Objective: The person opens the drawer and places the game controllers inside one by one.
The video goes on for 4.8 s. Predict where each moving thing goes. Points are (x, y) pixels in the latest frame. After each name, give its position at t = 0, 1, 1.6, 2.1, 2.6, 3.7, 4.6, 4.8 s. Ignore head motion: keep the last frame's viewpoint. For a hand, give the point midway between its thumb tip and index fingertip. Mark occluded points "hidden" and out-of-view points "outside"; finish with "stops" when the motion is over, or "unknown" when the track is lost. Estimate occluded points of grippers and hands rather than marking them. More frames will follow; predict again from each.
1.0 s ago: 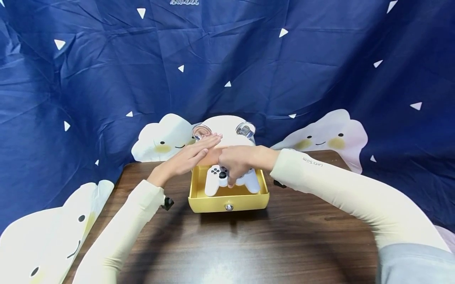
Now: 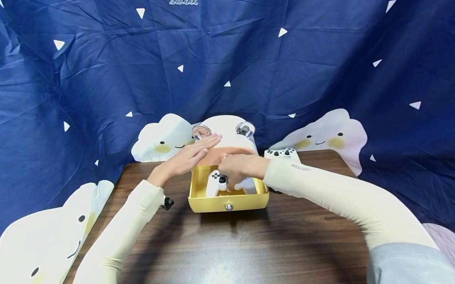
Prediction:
yellow drawer: (229, 200) (229, 200) (229, 200) (229, 200) (229, 200) (229, 200) (228, 195) (226, 191)
right hand: (234, 186) (235, 186) (239, 181) (242, 185) (244, 204) (237, 214) (236, 208) (234, 202)

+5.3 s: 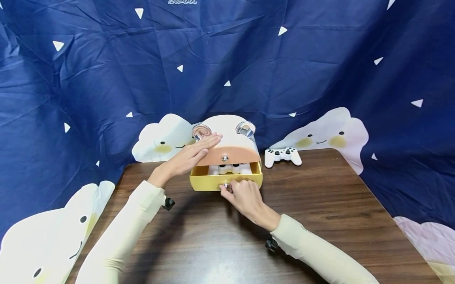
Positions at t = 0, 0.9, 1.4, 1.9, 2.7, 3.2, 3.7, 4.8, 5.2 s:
yellow drawer: (226, 181) (226, 172) stops
right hand: (233, 190) (232, 178) (232, 179) (235, 186) (231, 191) (230, 190) (231, 191) (231, 199) (231, 206)

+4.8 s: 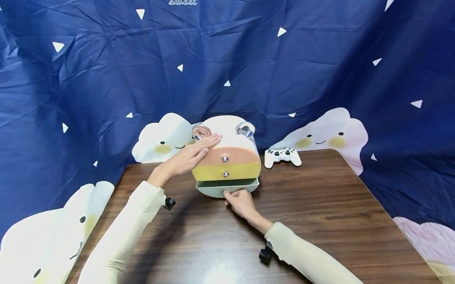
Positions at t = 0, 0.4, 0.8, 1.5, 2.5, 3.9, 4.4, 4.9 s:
pale green drawer: (227, 189) (227, 191) (227, 196) (228, 202) stops
right hand: (230, 199) (230, 206) (231, 216) (233, 225) (233, 227) (279, 164) (284, 150) (284, 149)

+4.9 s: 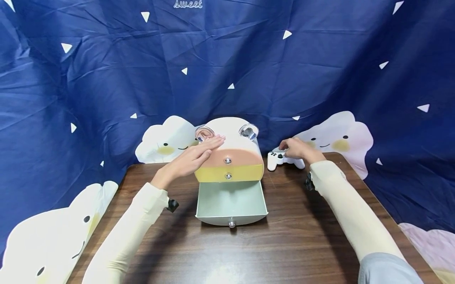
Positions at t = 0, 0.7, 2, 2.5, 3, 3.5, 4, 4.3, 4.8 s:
white game controller: (285, 158) (284, 158) (286, 164) (287, 164) (293, 158) (296, 155) (295, 159) (290, 163) (277, 168)
right hand: (288, 152) (289, 157) (290, 169) (292, 168) (295, 162) (297, 160) (296, 165) (292, 169) (279, 174)

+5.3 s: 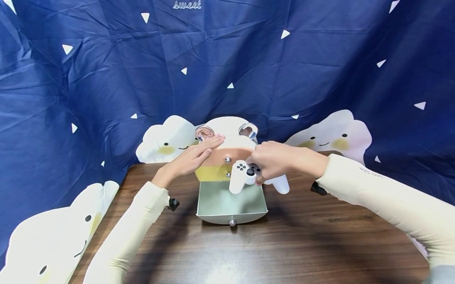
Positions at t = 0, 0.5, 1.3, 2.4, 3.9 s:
white game controller: (258, 174) (245, 179) (238, 187) (232, 198) (232, 198)
right hand: (264, 179) (250, 183) (242, 192) (237, 199) (238, 195)

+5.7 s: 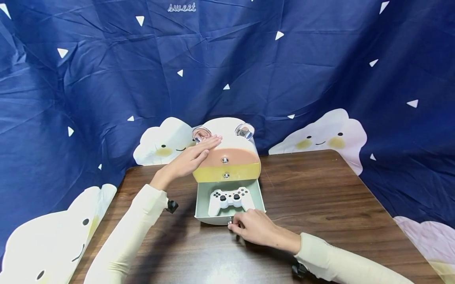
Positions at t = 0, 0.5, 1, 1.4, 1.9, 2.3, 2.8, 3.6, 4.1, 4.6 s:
pale green drawer: (229, 210) (229, 210) (230, 209) (230, 210) (228, 207) (228, 200) (229, 195) (228, 187) stops
right hand: (237, 229) (237, 235) (233, 231) (232, 228) (231, 223) (231, 213) (231, 207) (230, 194) (230, 191) (229, 190)

